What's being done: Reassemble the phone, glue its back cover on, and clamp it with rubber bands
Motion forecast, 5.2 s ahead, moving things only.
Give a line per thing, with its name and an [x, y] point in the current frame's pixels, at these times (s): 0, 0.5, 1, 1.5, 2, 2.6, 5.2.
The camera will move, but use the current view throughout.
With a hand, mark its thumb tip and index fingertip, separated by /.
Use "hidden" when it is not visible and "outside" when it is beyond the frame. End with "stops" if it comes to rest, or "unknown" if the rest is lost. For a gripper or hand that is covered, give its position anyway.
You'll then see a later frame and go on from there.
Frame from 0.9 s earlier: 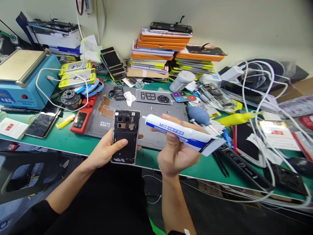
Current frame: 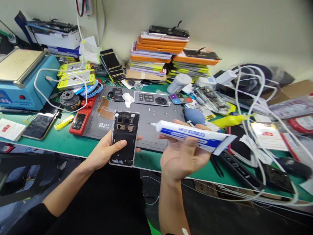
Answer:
phone with its back cover off: [124, 138] [139, 132] [135, 139] stops
white and blue glue tube: [193, 136] [269, 187] [278, 197] outside [282, 182] [166, 164] [101, 166]
crumpled white tissue: [213, 127] [213, 127] [213, 127] [272, 111] [213, 158] [129, 153] hidden
left hand: [127, 140]/[128, 130] [144, 131]/[141, 119] [192, 122]/[183, 120] [274, 99]/[268, 98] [231, 145]/[229, 146] [129, 156]/[130, 145] outside
right hand: [191, 137]/[194, 126] [294, 198]/[282, 183] [299, 207]/[286, 193] outside [299, 187]/[287, 171] [160, 165]/[165, 155] [96, 172]/[103, 148]

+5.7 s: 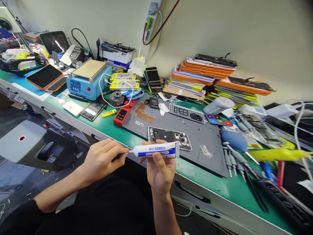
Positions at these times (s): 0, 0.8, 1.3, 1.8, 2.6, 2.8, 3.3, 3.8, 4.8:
phone with its back cover off: [170, 138] [170, 138] [170, 138] [170, 138] [178, 141] [188, 131] [180, 137] [180, 139] [178, 139]
white and blue glue tube: [156, 151] [179, 159] [261, 175] [273, 169] [284, 171] [303, 173] [282, 145] [262, 144] [263, 149]
left hand: [124, 152]/[126, 154] [106, 150]/[102, 153] unknown
right hand: [155, 151]/[156, 143] [176, 160]/[179, 150] [264, 174]/[259, 166] [275, 166]/[275, 162] [278, 167]/[285, 164] [307, 169]/[303, 164] [266, 137]/[282, 137] [247, 138]/[260, 137] [229, 142]/[255, 138]

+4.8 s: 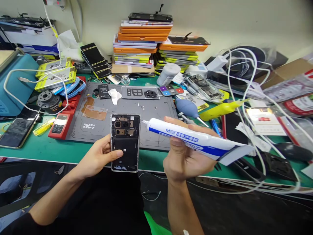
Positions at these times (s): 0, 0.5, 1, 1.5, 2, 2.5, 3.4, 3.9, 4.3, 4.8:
white and blue glue tube: [197, 140] [192, 144] [191, 142] [191, 144] [193, 144] [194, 142] [191, 152] [193, 150] [191, 155] [186, 155]
right hand: [167, 136]/[188, 127] [164, 140]/[183, 131] [164, 138]/[180, 131] [165, 137]/[181, 131] [165, 136]/[179, 129] [164, 136]/[181, 129] [162, 144]/[179, 140] [165, 143]/[178, 138] [162, 148]/[174, 144] [161, 150]/[177, 147]

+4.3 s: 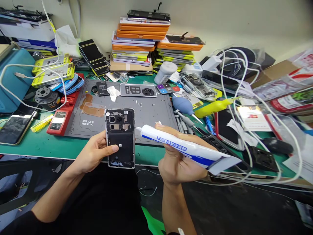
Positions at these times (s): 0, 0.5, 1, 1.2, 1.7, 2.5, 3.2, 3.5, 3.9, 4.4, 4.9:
phone with its back cover off: [120, 138] [119, 137] [118, 138] [118, 137] [117, 137] [117, 138] [116, 135] [116, 135] stops
white and blue glue tube: [186, 148] [182, 147] [179, 146] [177, 150] [177, 167] [175, 160] [176, 178] [176, 182] [175, 184] [172, 169] [174, 179]
left hand: [120, 147]/[122, 135] [119, 145]/[122, 134] [119, 146]/[121, 134] [118, 145]/[121, 132] [119, 145]/[122, 132] [118, 146]/[121, 132] [119, 145]/[121, 131] [118, 144]/[120, 130] [117, 143]/[118, 127] [118, 146]/[120, 130] [116, 143]/[117, 128]
right hand: [159, 142]/[170, 138] [159, 143]/[173, 140] [157, 143]/[171, 139] [156, 146]/[170, 142] [158, 159]/[169, 158] [156, 154]/[168, 152] [157, 171]/[171, 172] [159, 174]/[171, 177] [159, 175]/[172, 177] [156, 163]/[163, 158] [157, 172]/[167, 171]

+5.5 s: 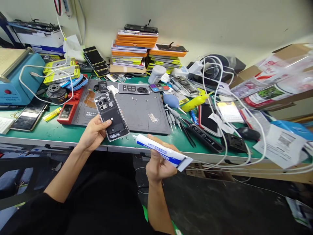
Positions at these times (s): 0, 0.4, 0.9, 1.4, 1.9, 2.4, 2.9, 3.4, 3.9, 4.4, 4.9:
phone with its back cover off: [112, 116] [109, 116] [111, 117] [111, 116] [110, 117] [110, 118] [109, 118] [109, 118] [109, 119] [124, 126] [128, 132]
white and blue glue tube: [162, 151] [169, 141] [167, 134] [165, 135] [163, 137] [160, 142] [156, 147] [155, 149] [156, 153] [172, 127] [187, 118]
left hand: [114, 120]/[114, 110] [117, 118]/[111, 106] [118, 120]/[114, 108] [120, 120]/[114, 108] [119, 120]/[113, 108] [118, 121]/[113, 109] [117, 121]/[113, 108] [117, 120]/[111, 108] [116, 120]/[110, 108] [127, 127]/[125, 119] [121, 115]/[139, 126]
right hand: [152, 148]/[160, 146] [158, 138]/[166, 134] [157, 132]/[165, 126] [156, 133]/[162, 129] [153, 136]/[160, 132] [151, 140]/[156, 137] [147, 146]/[154, 143] [145, 148]/[154, 146] [147, 150]/[154, 149] [179, 128]/[172, 124] [198, 121]/[187, 119]

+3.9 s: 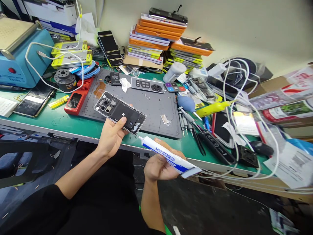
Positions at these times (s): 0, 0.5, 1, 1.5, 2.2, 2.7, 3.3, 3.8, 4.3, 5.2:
phone with its back cover off: [120, 113] [136, 122] [143, 130] [149, 125] [144, 122] [134, 118] [129, 119] stops
white and blue glue tube: [169, 156] [189, 130] [206, 123] [205, 121] [208, 122] [199, 111] [179, 100] [176, 100] [176, 100] [174, 104]
left hand: [131, 116]/[123, 101] [141, 125]/[137, 115] [138, 111]/[155, 126] [142, 134]/[152, 122] [140, 113]/[139, 110] [138, 104]/[138, 99] [136, 107]/[138, 103] stops
right hand: [160, 152]/[166, 151] [199, 133]/[189, 127] [219, 128]/[205, 124] [216, 125]/[205, 123] [220, 125]/[210, 123] [211, 110]/[198, 108] [177, 97]/[175, 96] [172, 97]/[170, 98] [172, 96]/[170, 98] [170, 102]/[171, 101]

